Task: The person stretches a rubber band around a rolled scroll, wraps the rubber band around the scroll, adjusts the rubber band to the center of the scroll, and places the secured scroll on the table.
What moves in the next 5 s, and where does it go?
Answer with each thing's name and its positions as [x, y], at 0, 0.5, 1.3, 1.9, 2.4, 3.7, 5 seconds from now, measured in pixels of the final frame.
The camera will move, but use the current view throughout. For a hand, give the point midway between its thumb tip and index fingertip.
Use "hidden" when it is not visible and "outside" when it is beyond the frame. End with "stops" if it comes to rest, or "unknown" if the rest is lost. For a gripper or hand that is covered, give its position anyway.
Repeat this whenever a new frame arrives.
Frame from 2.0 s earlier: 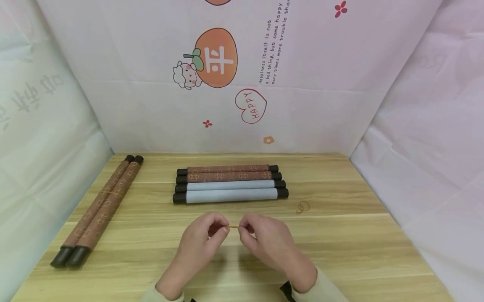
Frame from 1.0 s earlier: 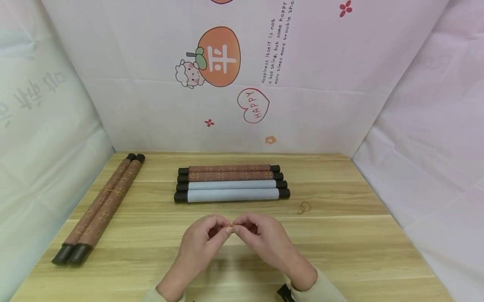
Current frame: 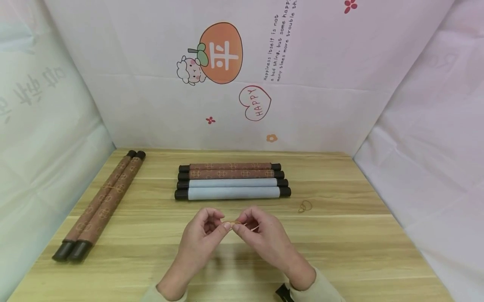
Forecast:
yellow rubber band: [232, 223] [231, 221] [226, 226] [233, 231] [236, 232] [248, 214] [247, 214]
left hand: [232, 222] [226, 217] [222, 215] [235, 227] [239, 233] [239, 207] [236, 190]
right hand: [241, 225] [244, 222] [240, 230] [234, 240] [242, 227] [247, 211] [243, 213]

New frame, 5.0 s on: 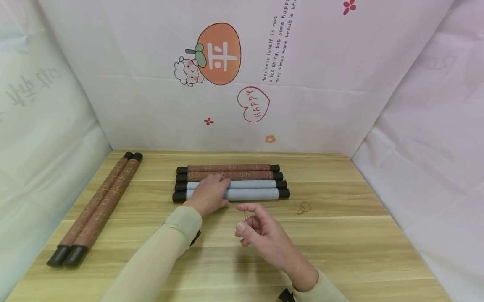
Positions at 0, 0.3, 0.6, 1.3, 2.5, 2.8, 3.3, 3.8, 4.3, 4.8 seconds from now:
light blue rolled scroll: [231, 190] [232, 191] [232, 191] [229, 195] [225, 198] [225, 198] [225, 198] [223, 201] [218, 202] [217, 205]
left hand: [235, 191] [234, 191] [233, 191] [230, 195] [233, 201] [239, 203] [240, 201] [239, 201] [234, 200] [232, 205]

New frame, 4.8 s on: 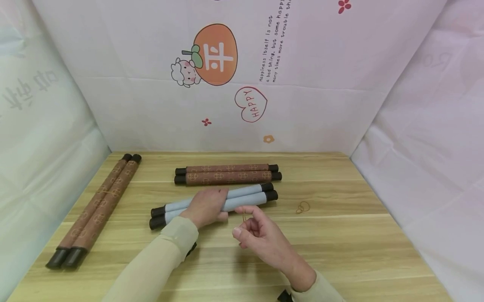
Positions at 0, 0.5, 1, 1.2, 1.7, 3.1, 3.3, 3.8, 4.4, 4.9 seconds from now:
light blue rolled scroll: [215, 206] [211, 206] [200, 212] [194, 216] [189, 221] [195, 229] [196, 228] [196, 228] [194, 229] [192, 233]
yellow rubber band: [244, 218] [248, 216] [257, 209] [261, 206] [267, 206] [254, 217] [254, 217] [254, 217] [252, 219] [250, 222]
left hand: [230, 206] [232, 203] [223, 209] [219, 212] [212, 217] [218, 227] [220, 227] [223, 227] [236, 226] [241, 228]
right hand: [240, 220] [242, 217] [253, 207] [259, 204] [267, 199] [255, 219] [256, 219] [256, 216] [254, 213] [253, 213]

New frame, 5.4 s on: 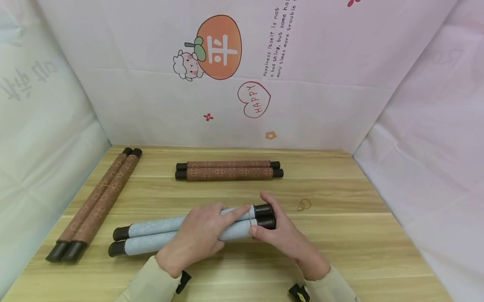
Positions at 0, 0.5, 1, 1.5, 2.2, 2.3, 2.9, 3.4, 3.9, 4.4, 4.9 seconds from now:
light blue rolled scroll: [191, 230] [187, 224] [186, 225] [184, 226] [181, 222] [181, 222] [181, 222] [179, 219] [174, 216] [174, 212] [185, 217]
yellow rubber band: [250, 219] [243, 214] [241, 214] [242, 219] [245, 214] [244, 213] [242, 220] [240, 216] [237, 209] [245, 206] [250, 224]
left hand: [242, 224] [236, 213] [235, 212] [232, 207] [227, 201] [226, 201] [227, 202] [221, 196] [214, 189] [211, 189] [226, 204]
right hand: [260, 209] [250, 226] [246, 226] [253, 241] [250, 229] [250, 230] [252, 247] [253, 247] [260, 247] [270, 231] [265, 218]

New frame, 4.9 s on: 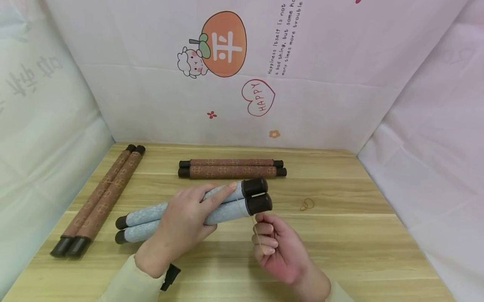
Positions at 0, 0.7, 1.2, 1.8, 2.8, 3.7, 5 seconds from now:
light blue rolled scroll: [188, 215] [189, 219] [187, 221] [185, 221] [180, 223] [180, 227] [192, 231]
yellow rubber band: [254, 223] [253, 227] [251, 220] [262, 210] [254, 209] [249, 219] [257, 237]
left hand: [229, 203] [236, 217] [234, 223] [233, 223] [231, 211] [239, 214] [249, 230]
right hand: [269, 217] [268, 209] [272, 202] [266, 208] [266, 217] [256, 203] [254, 204]

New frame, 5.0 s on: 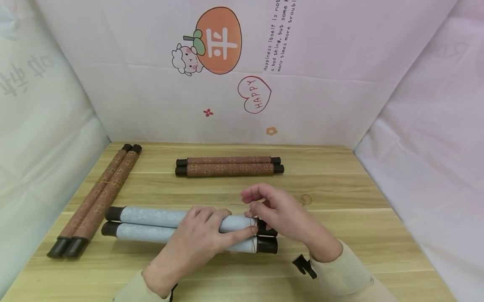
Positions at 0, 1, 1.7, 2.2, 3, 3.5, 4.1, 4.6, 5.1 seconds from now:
light blue rolled scroll: [188, 230] [193, 233] [195, 238] [193, 235] [190, 234] [185, 234] [182, 230] [188, 229] [206, 225]
yellow rubber band: [253, 235] [254, 240] [251, 239] [250, 230] [247, 222] [245, 221] [244, 218] hidden hidden
left hand: [245, 228] [248, 236] [241, 239] [240, 231] [236, 224] [234, 225] [226, 213] [236, 214] [217, 219]
right hand: [251, 202] [257, 221] [257, 217] unknown

